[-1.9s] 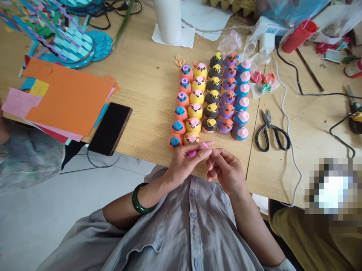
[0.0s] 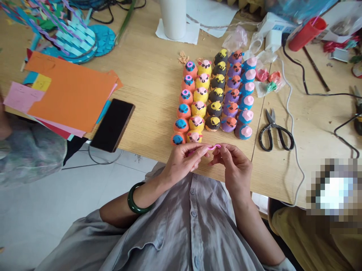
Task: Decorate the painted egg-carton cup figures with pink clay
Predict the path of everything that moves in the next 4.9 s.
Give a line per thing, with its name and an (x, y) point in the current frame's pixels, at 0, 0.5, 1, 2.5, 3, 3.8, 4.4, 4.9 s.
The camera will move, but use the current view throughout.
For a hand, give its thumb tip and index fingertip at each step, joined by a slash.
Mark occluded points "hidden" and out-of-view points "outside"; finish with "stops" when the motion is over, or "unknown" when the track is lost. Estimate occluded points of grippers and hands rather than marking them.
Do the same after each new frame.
left hand: (209, 147)/(213, 147) (209, 147)/(213, 144) (210, 148)/(214, 144) (213, 148)/(219, 142) (213, 147)/(219, 145) (216, 153)/(218, 148) (215, 151)/(216, 143) (213, 148)/(213, 146)
right hand: (221, 147)/(216, 147) (221, 147)/(217, 147) (219, 149)/(219, 146) (215, 153)/(214, 145) (214, 153)/(211, 143) (218, 148)/(213, 162) (217, 146)/(212, 158) (215, 148)/(213, 158)

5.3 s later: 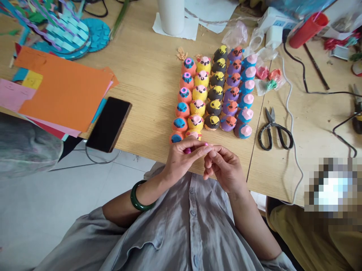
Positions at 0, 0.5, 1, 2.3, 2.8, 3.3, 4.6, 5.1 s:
left hand: (213, 147)/(211, 148) (209, 143)/(209, 145) (206, 142)/(208, 143) (209, 145)/(212, 143) (209, 143)/(210, 148) (206, 142)/(202, 154) (206, 143)/(210, 148) (205, 149)/(207, 156)
right hand: (211, 149)/(207, 154) (211, 148)/(207, 153) (211, 148)/(206, 151) (215, 146)/(209, 150) (214, 146)/(210, 149) (210, 150)/(207, 148) (214, 145)/(213, 146) (211, 150)/(206, 144)

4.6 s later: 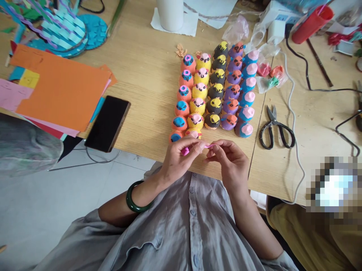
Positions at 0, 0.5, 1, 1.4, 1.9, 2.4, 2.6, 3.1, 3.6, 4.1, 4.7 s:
pink clay lump: (185, 151) (188, 157) (191, 155) (191, 155) (188, 152) (184, 152) (183, 152) (184, 151) (179, 146) (169, 135) (155, 109)
small pink clay strip: (208, 146) (206, 146) (208, 150) (209, 151) (209, 147) (210, 147) (211, 146) (205, 145) (201, 138) (191, 127) (181, 98)
left hand: (206, 143)/(210, 148) (205, 148)/(208, 155) (206, 148)/(207, 156) (205, 151)/(205, 158) (207, 145)/(204, 159) (201, 148)/(207, 143) (203, 143)/(205, 149) (203, 143)/(203, 149) (200, 137)/(200, 148) (188, 125)/(191, 135) (170, 97)/(175, 96)
right hand: (215, 144)/(213, 145) (212, 149)/(206, 143) (212, 150)/(206, 144) (210, 153)/(202, 136) (213, 149)/(211, 147) (214, 146)/(213, 146) (215, 143)/(214, 145) (208, 144)/(206, 144) (203, 138)/(203, 138) (191, 124)/(192, 127) (182, 96)/(183, 97)

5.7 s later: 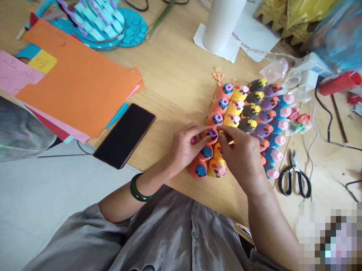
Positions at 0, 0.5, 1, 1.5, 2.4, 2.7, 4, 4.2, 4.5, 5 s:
pink clay lump: (193, 141) (194, 142) (195, 142) (193, 141) (193, 142) (193, 143) (228, 198) (233, 199) (232, 206) (231, 203)
left hand: (213, 137)/(216, 128) (213, 137)/(216, 130) (215, 139)/(217, 131) (216, 139)/(217, 127) (210, 136)/(216, 132) (214, 139)/(217, 129) (240, 210)/(236, 188) (240, 209)/(236, 193) (241, 211)/(236, 194) (239, 204)/(234, 193)
right hand: (221, 132)/(212, 129) (221, 139)/(215, 137) (225, 138)/(213, 131) (226, 139)/(214, 129) (225, 145)/(215, 134) (226, 146)/(217, 137) (232, 206)/(232, 202) (235, 206)/(234, 197) (235, 211)/(234, 209) (230, 208)/(232, 201)

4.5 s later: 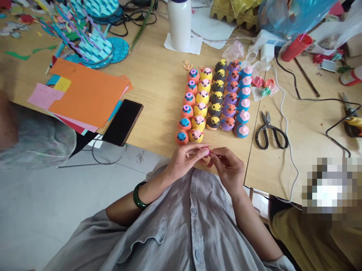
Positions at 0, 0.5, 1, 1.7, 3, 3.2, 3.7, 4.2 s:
pink clay lump: (207, 153) (206, 151) (196, 144) (201, 150) (200, 153) (199, 152) stops
small pink clay strip: hidden hidden (223, 144) (220, 146) (216, 146) (217, 148) (216, 148) (212, 147)
left hand: (211, 152)/(211, 147) (208, 146)/(209, 145) (203, 144)/(203, 143) (218, 151)/(217, 143) (217, 148)/(218, 148) (218, 150)/(216, 150) (215, 149)/(214, 150) (216, 150)/(213, 151)
right hand: (210, 156)/(209, 155) (206, 156)/(206, 150) (224, 145)/(218, 148) (224, 141)/(218, 148) (219, 144)/(213, 155) stops

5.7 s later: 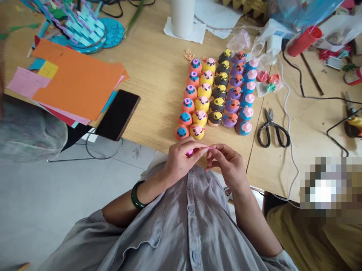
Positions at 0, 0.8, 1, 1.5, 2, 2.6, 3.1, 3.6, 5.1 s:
small pink clay strip: (209, 148) (211, 151) (209, 150) (207, 146) (205, 146) (206, 150) (205, 146) (206, 145) (203, 144)
left hand: (207, 148)/(209, 148) (208, 150)/(209, 150) (210, 152)/(210, 142) (208, 149)/(209, 142) (208, 149)/(209, 141) (207, 147)/(209, 149) (208, 146)/(210, 149) (209, 150)/(211, 145) (202, 144)/(204, 142)
right hand: (213, 148)/(209, 151) (213, 147)/(208, 154) (211, 148)/(209, 154) (211, 148)/(209, 155) (209, 148)/(207, 156) (212, 146)/(206, 157) (208, 149)/(205, 156) (210, 146)/(208, 156) (203, 148)/(204, 149)

